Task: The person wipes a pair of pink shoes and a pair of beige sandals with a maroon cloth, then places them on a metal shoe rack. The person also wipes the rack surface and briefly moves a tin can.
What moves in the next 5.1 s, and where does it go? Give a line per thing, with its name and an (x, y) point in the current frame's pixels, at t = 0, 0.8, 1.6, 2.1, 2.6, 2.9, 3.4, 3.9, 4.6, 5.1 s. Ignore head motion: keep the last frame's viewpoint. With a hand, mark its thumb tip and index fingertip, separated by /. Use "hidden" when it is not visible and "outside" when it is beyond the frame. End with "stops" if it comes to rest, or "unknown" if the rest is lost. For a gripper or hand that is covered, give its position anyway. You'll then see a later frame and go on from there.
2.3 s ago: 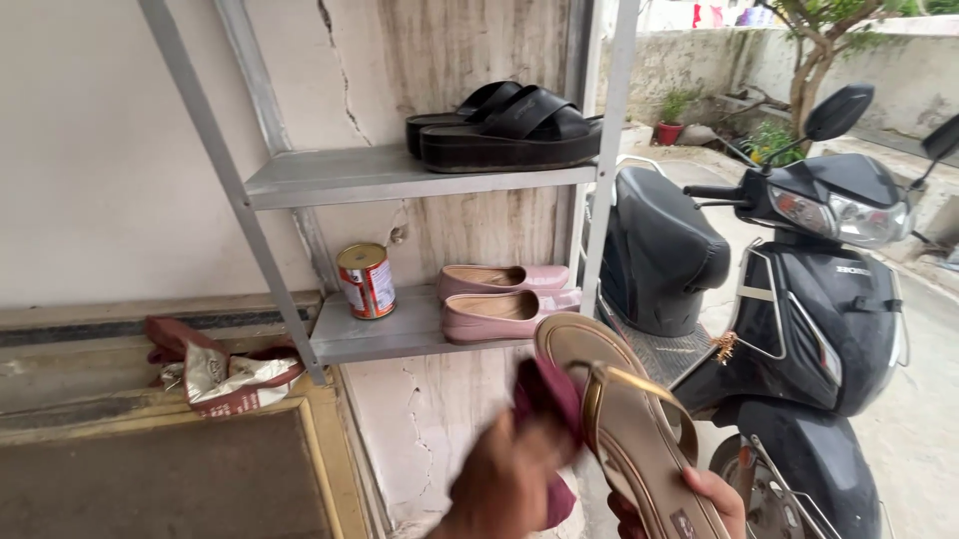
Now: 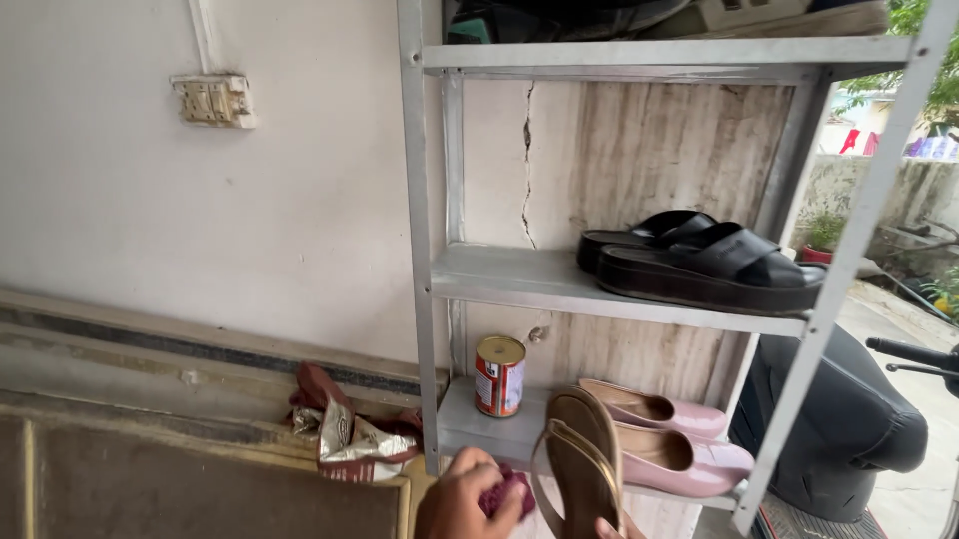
beige sandal with gold straps: (581, 464) (579, 342) (554, 319) (537, 354) (521, 367) (515, 362) (544, 365) (522, 362) (542, 368) (542, 368)
maroon cloth: (506, 491) (526, 425) (473, 403) (431, 431) (436, 440) (443, 446) (467, 440) (477, 453) (543, 481) (522, 459)
red tin can: (499, 376) (499, 376) (499, 376) (499, 376) (515, 369) (528, 347) (603, 351) (603, 350) (611, 362) (613, 369)
pink shoe: (674, 461) (674, 461) (692, 381) (685, 377) (695, 379) stops
left hand: (520, 489)/(503, 478) (562, 438)/(560, 373) (507, 404)/(499, 371) (469, 447)/(466, 411) (468, 455)/(469, 424) (474, 456)/(471, 423) (502, 442)/(492, 417) (514, 465)/(500, 420) (555, 437)/(547, 409) (536, 431)/(518, 397)
right hand: (594, 509)/(593, 477) (599, 389)/(601, 387) (677, 402)/(671, 392) (650, 388)/(641, 358) (511, 378)/(527, 352) (525, 352)/(554, 328) (605, 348)/(647, 333) (601, 356)/(645, 328) (607, 377)/(648, 348) (609, 385)/(646, 354)

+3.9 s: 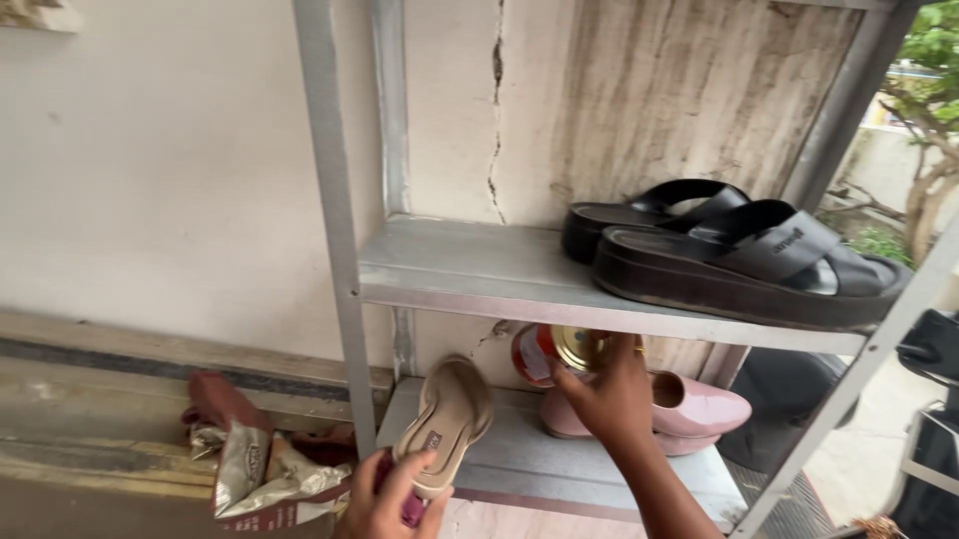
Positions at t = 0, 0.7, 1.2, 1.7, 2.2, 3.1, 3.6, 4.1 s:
beige sandal with gold straps: (444, 425) (472, 434) stops
maroon cloth: (399, 491) (481, 513) (458, 480) (449, 411) (448, 335) (476, 307) (441, 352) (499, 417)
red tin can: (554, 353) (563, 369) (566, 378) (544, 393) (539, 342) (512, 210) stops
left hand: (446, 500)/(429, 447) (496, 458)/(487, 423) (475, 447)/(454, 405) (455, 414)/(446, 371) (454, 339)/(453, 291) (513, 319)/(510, 289) (441, 348)/(455, 296) (584, 372)/(568, 316)
right hand: (552, 364)/(604, 329) (558, 391)/(606, 354) (560, 400)/(604, 361) (534, 413)/(580, 366) (536, 357)/(590, 298) (573, 242)/(594, 203) (734, 381)/(748, 352) (829, 434)/(864, 368)

